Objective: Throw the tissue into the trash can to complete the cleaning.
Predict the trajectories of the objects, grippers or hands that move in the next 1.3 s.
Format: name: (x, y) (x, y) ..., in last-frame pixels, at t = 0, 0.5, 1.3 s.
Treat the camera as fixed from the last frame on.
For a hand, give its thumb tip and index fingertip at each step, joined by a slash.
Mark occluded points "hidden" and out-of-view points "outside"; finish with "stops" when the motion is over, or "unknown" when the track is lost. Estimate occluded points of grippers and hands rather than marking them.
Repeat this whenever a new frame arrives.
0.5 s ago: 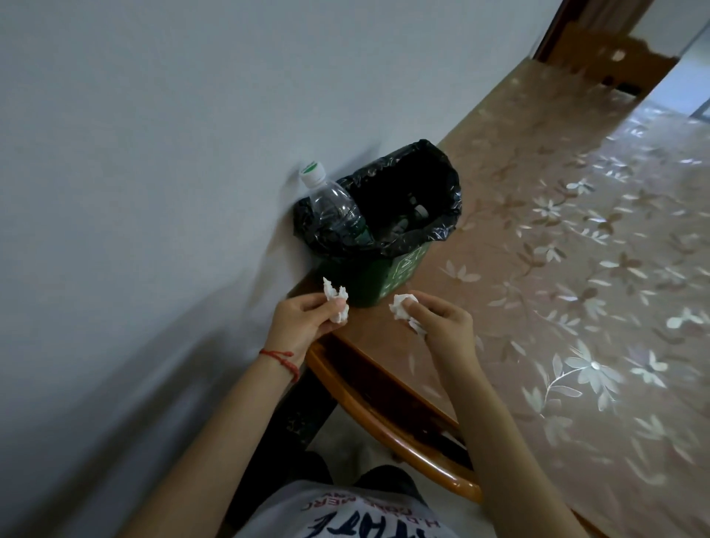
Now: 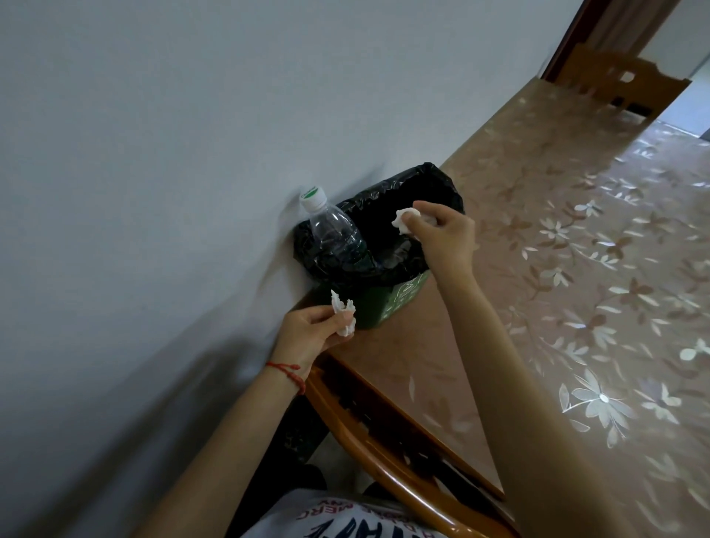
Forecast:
crumpled white tissue piece: (344, 314) (345, 314) (394, 218)
left hand: (350, 312)/(354, 310) (354, 313)/(356, 309) (401, 218)/(401, 218)
right hand: (406, 211)/(413, 202) (401, 278)/(416, 252) (408, 372)/(418, 339)

